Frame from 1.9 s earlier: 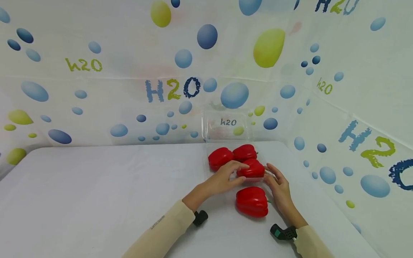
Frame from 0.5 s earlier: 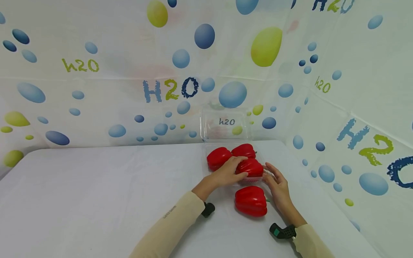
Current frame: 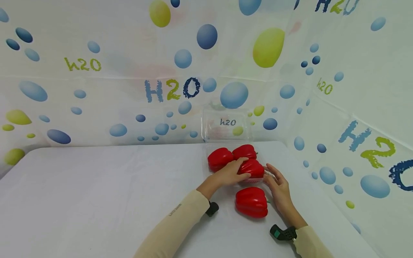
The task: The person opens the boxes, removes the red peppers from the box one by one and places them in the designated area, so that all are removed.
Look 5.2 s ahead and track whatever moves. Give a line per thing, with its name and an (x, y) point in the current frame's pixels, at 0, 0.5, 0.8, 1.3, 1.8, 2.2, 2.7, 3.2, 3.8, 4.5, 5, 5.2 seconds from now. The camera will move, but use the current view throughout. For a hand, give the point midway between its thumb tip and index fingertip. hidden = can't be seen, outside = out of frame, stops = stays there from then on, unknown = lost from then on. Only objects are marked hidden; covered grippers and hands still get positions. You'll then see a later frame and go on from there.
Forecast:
red bell pepper: (251, 169) (251, 169) (251, 169) (251, 170) (251, 169) (251, 168) (252, 166) (252, 166) (253, 164) (255, 162) stops
left hand: (243, 168) (243, 168) (243, 168) (243, 167) (243, 165) (243, 164) (242, 161) (243, 160) (243, 160) (245, 159) stops

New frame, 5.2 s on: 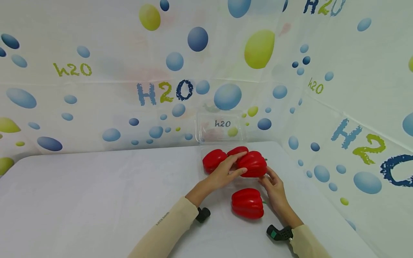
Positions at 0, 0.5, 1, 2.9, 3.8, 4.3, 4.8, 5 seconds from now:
red bell pepper: (252, 164) (253, 165) (255, 167) (266, 183) (271, 192) (274, 197) (274, 203) (274, 206)
left hand: (241, 162) (242, 163) (244, 165) (254, 180) (257, 188) (259, 193) (260, 199) (259, 201)
right hand: (256, 169) (256, 169) (256, 170) (254, 172) (258, 176) (256, 179) (256, 173) (256, 167)

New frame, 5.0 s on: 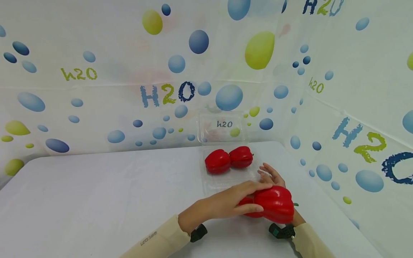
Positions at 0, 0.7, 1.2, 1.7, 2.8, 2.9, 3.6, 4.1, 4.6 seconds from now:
red bell pepper: (274, 204) (273, 214) (273, 221) (271, 229) (264, 239) (264, 239) (260, 238) (257, 237) (256, 238)
left hand: (260, 199) (260, 210) (259, 216) (257, 223) (255, 231) (254, 231) (249, 230) (246, 228) (245, 225)

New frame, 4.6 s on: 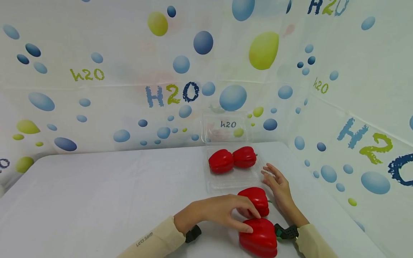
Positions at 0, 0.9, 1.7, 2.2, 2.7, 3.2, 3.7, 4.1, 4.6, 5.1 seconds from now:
left hand: (248, 225) (243, 210) (235, 186) (229, 178) (223, 173) (219, 167) (216, 162) (215, 160) stops

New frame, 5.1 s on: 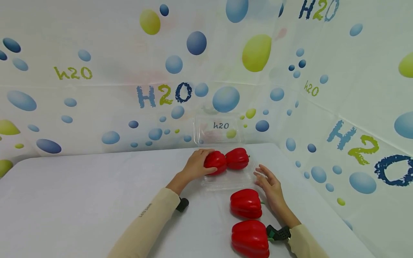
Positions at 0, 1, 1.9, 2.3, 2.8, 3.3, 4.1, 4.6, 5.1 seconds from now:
red bell pepper: (215, 163) (216, 162) (216, 160) (217, 160) (218, 159) (220, 161) (223, 165) (223, 168) (224, 171)
left hand: (210, 160) (211, 161) (211, 158) (211, 157) (212, 157) (213, 159) (216, 163) (215, 167) (217, 170)

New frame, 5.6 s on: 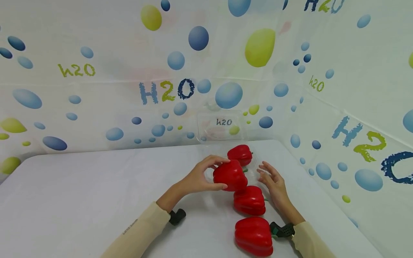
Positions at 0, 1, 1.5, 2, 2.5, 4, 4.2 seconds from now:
red bell pepper: (230, 176) (227, 183) (225, 189) (224, 193) (223, 196) (223, 203) (223, 204)
left hand: (222, 174) (221, 179) (220, 184) (219, 187) (218, 190) (220, 198) (220, 199)

